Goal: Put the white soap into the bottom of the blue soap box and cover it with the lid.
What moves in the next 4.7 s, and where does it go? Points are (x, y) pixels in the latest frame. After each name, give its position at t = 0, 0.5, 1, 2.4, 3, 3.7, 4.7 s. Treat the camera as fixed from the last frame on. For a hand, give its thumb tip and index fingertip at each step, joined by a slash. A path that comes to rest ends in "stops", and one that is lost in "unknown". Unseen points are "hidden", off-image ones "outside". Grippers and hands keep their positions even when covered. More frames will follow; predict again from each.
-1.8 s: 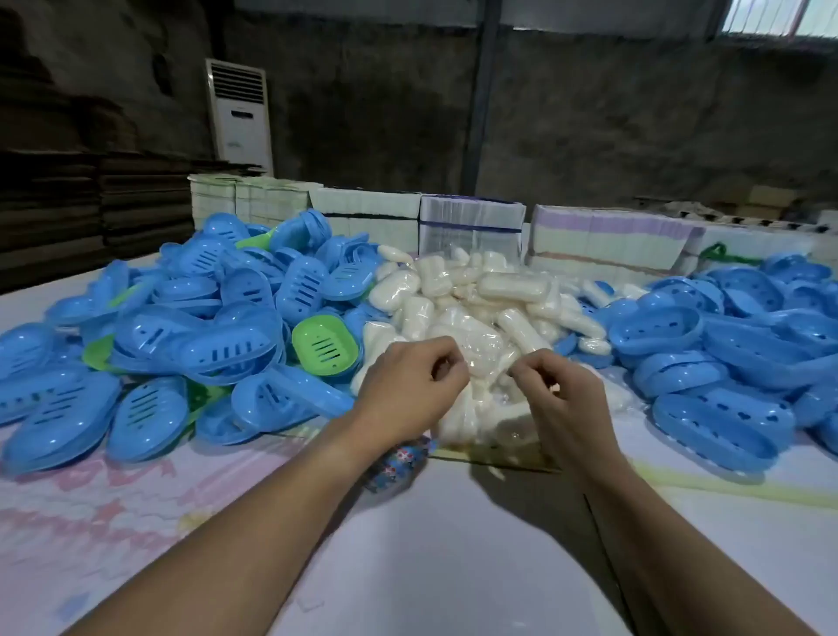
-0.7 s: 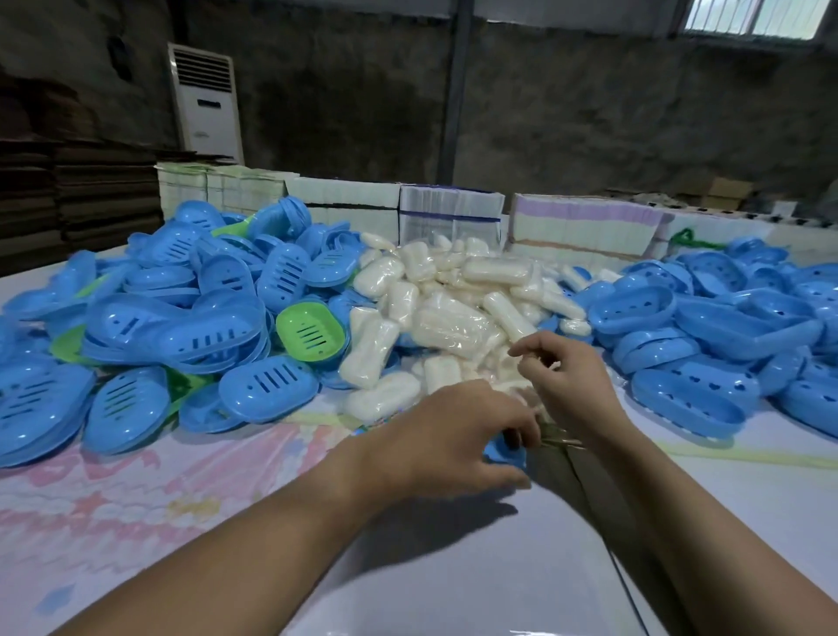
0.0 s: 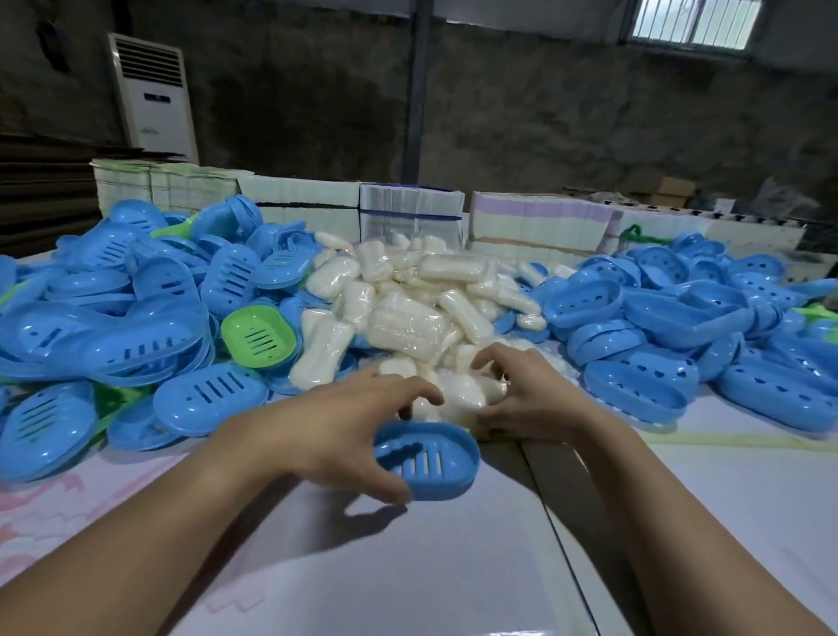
blue slotted soap box bottom: (427, 460) (495, 402) (443, 394) (503, 422) (503, 421) (485, 420) (478, 382)
wrapped white soap bar: (461, 393) (503, 352) (470, 397) (484, 404) (482, 407) (454, 404) hidden
blue soap box lid with heart holes: (634, 391) (634, 391) (634, 391) (561, 347) (510, 356) (493, 394) (486, 380)
left hand: (417, 502)/(449, 400) (490, 429)/(466, 365) (470, 439)/(460, 366) (460, 406)/(472, 398) (461, 409)/(465, 362) (462, 435)/(466, 358) (468, 380)/(456, 332)
right hand: (470, 416)/(470, 366) (503, 385)/(492, 333) (460, 423)/(447, 385) (558, 344)/(535, 318) (540, 369)/(521, 312) (506, 426)/(493, 380) (485, 411)/(475, 349)

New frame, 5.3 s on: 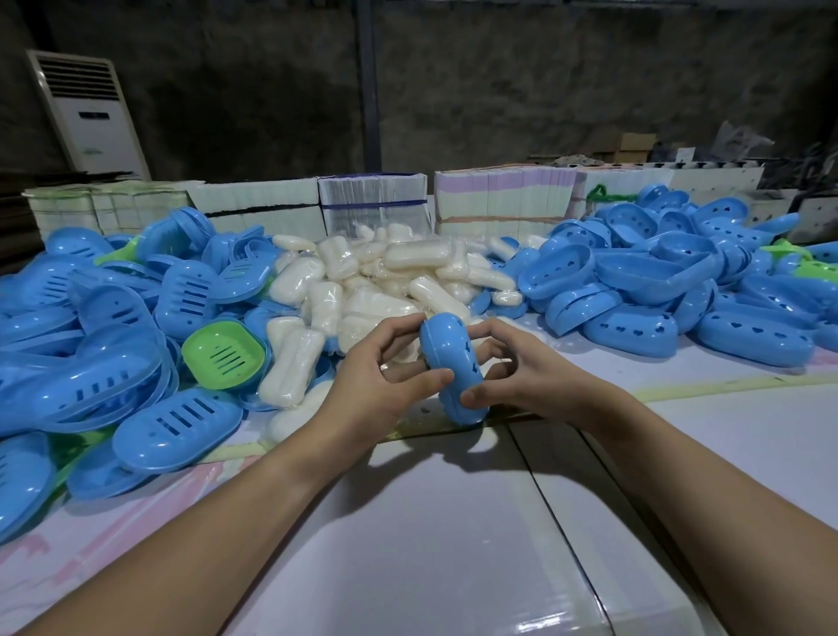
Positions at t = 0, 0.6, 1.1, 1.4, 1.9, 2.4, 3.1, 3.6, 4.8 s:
blue slotted soap box bottom: (441, 374) (440, 374) (440, 369) (440, 371) (441, 375) (445, 376) (446, 380) (439, 372) outside
blue soap box lid with heart holes: (460, 367) (458, 369) (457, 363) (457, 365) (459, 370) (465, 372) (466, 376) (455, 364) outside
left hand: (449, 381)/(432, 321) (448, 383)/(433, 322) (453, 376)/(430, 314) (449, 383)/(424, 322) (449, 387)/(432, 324) (453, 387)/(438, 319) (450, 380)/(436, 326) (450, 374)/(432, 313) (450, 412)/(465, 392)
right hand: (462, 399)/(452, 343) (464, 407)/(453, 346) (464, 398)/(448, 321) (465, 397)/(452, 323) (466, 400)/(451, 331) (474, 401)/(456, 340) (467, 401)/(455, 347) (461, 387)/(440, 332) (815, 378)/outside

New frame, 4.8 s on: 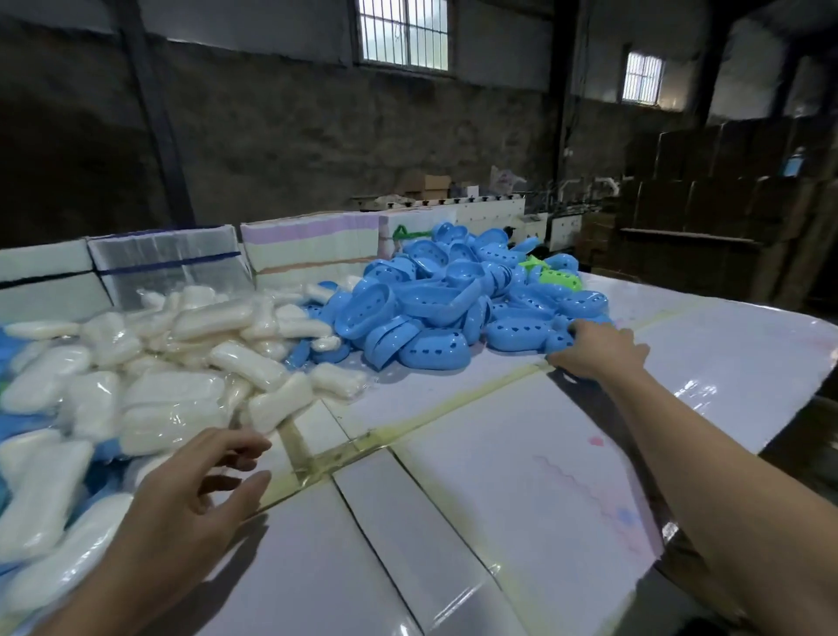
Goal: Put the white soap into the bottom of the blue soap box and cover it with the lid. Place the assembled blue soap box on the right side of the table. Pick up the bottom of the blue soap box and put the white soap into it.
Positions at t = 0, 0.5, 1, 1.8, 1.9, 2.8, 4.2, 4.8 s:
blue slotted soap box bottom: (563, 351) (624, 356) (624, 356) hidden hidden hidden hidden hidden
blue soap box lid with heart holes: (563, 340) (625, 344) (625, 344) hidden hidden hidden hidden hidden
blue slotted soap box bottom: hidden hidden hidden hidden hidden outside outside (260, 494)
left hand: (265, 483)/(274, 459) (258, 479)/(266, 454) (226, 455)/(251, 450) outside outside outside outside (218, 455)/(206, 416)
right hand: (553, 358)/(572, 344) (553, 330)/(559, 307) (274, 375)/(269, 352) (264, 424)/(240, 413) (264, 426)/(236, 416) (262, 430)/(236, 427) (267, 422)/(239, 412) (250, 413)/(243, 391)

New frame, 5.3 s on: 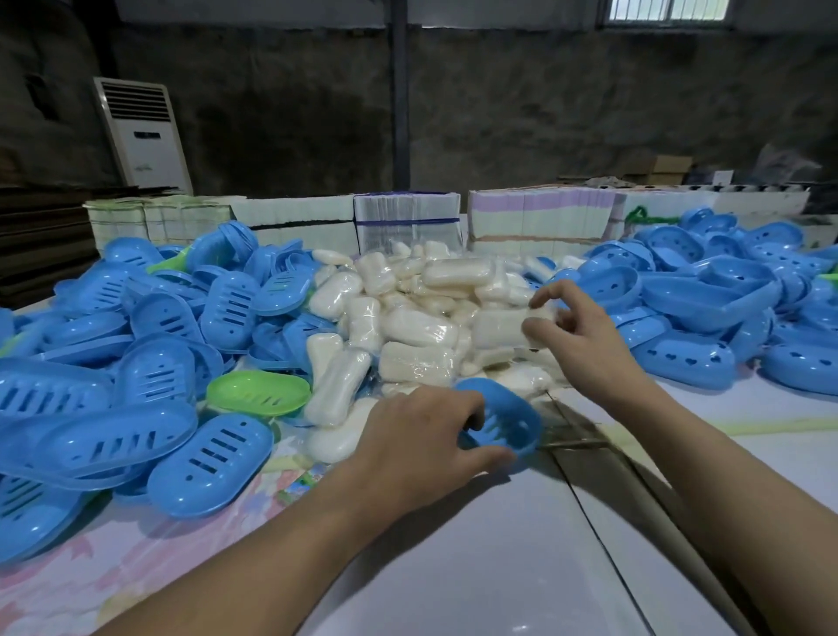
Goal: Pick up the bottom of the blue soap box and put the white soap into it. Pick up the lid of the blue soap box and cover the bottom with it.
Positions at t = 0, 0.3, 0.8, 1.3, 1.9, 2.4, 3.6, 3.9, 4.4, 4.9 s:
blue slotted soap box bottom: (499, 420) (514, 441) (513, 447) (498, 446) (518, 464) (516, 465) (488, 420) (468, 402) (462, 379) (457, 376)
wrapped white soap bar: (512, 328) (511, 401) (500, 423) (493, 424) (517, 440) (518, 443) (491, 405) (471, 386) (464, 364) (451, 360)
blue soap box lid with heart holes: (638, 327) (638, 327) (638, 327) (638, 327) (618, 336) (615, 335) (569, 346) (531, 359) (522, 348) (489, 367)
left hand: (518, 452)/(472, 424) (527, 454)/(487, 439) (521, 453)/(497, 439) (490, 459)/(491, 397) (526, 486)/(504, 417) (525, 482)/(537, 407) (499, 441)/(473, 391) (480, 420)/(449, 363) (464, 385)/(434, 343) (481, 386)/(429, 324)
right hand: (526, 324)/(531, 313) (502, 389)/(517, 386) (485, 403)/(483, 369) (496, 428)/(497, 397) (628, 318)/(645, 279) (623, 323)/(626, 307) (556, 307)/(567, 317) (509, 344)/(503, 324) (511, 343)/(501, 288) (484, 374)/(470, 324)

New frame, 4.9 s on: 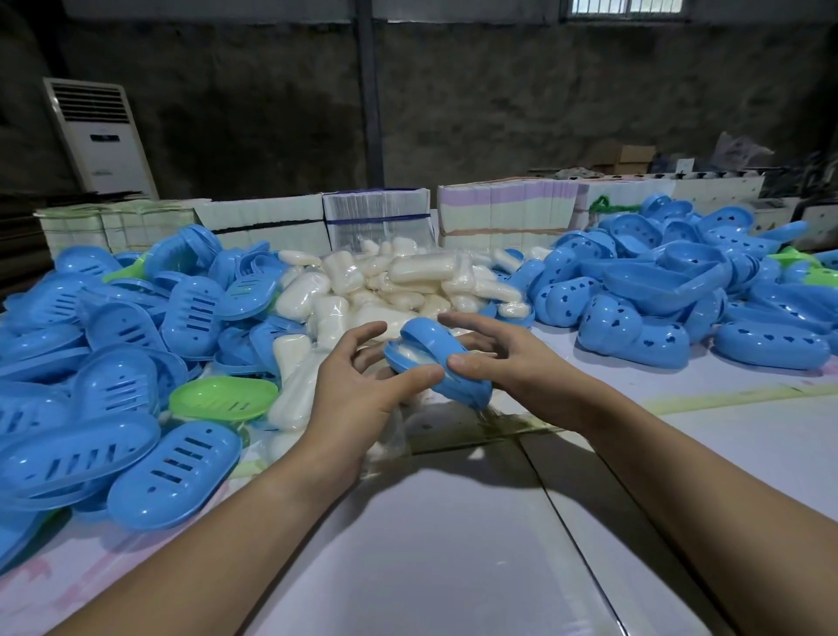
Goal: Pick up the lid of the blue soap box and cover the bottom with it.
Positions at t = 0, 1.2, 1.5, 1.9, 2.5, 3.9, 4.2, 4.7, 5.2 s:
blue slotted soap box bottom: (422, 370) (427, 365) (432, 362) (437, 361) (430, 361) (424, 376) (420, 374) (457, 333) (783, 397)
blue soap box lid with heart holes: (448, 359) (446, 347) (450, 346) (455, 344) (451, 343) (433, 362) (430, 362) (467, 318) (783, 379)
left hand: (443, 379)/(392, 321) (418, 351)/(399, 322) (420, 348)/(399, 324) (424, 346)/(402, 328) (413, 337)/(396, 328) (420, 350)/(407, 317) (419, 353)/(404, 315) (411, 344)/(394, 294) (430, 368)/(439, 345)
right hand: (445, 367)/(433, 318) (437, 346)/(428, 307) (440, 341)/(425, 309) (444, 337)/(430, 312) (444, 336)/(429, 311) (428, 355)/(418, 321) (430, 361)/(416, 321) (456, 343)/(458, 275) (738, 394)/(777, 365)

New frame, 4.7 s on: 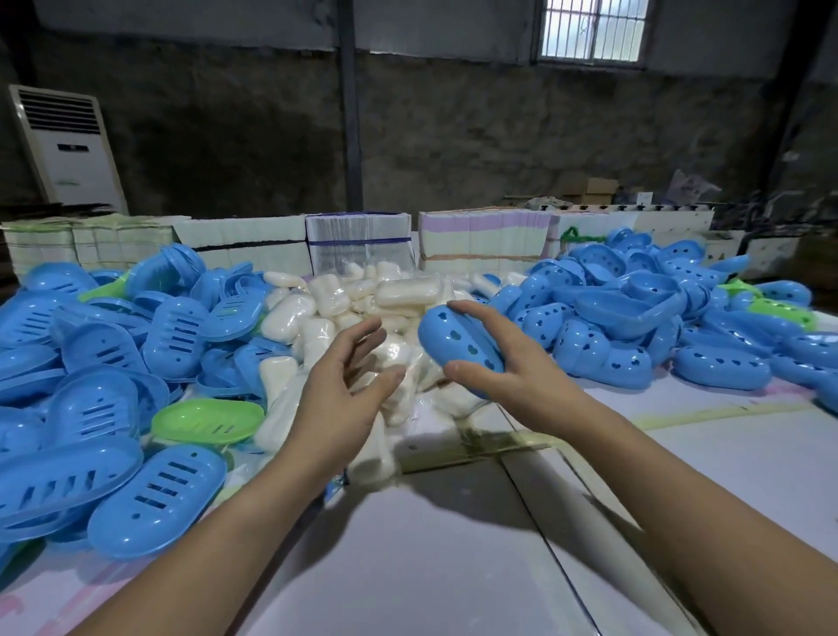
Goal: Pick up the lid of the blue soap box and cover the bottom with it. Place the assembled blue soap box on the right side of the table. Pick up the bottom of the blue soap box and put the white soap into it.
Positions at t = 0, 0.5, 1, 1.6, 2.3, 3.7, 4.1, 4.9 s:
blue slotted soap box bottom: (456, 361) (734, 416) outside outside hidden hidden hidden hidden
blue soap box lid with heart holes: (463, 346) (735, 400) outside outside hidden hidden hidden hidden
left hand: (401, 367)/(385, 319) (419, 389)/(429, 368) (416, 409)/(415, 370) (411, 417)/(443, 395) (250, 393)/(249, 370) (253, 362)/(240, 382) (279, 354)/(264, 359) (276, 357)/(266, 334)
right hand: (446, 366)/(447, 302) (697, 413)/(729, 387) outside (562, 313)/(554, 304) (436, 403)/(421, 404) stops

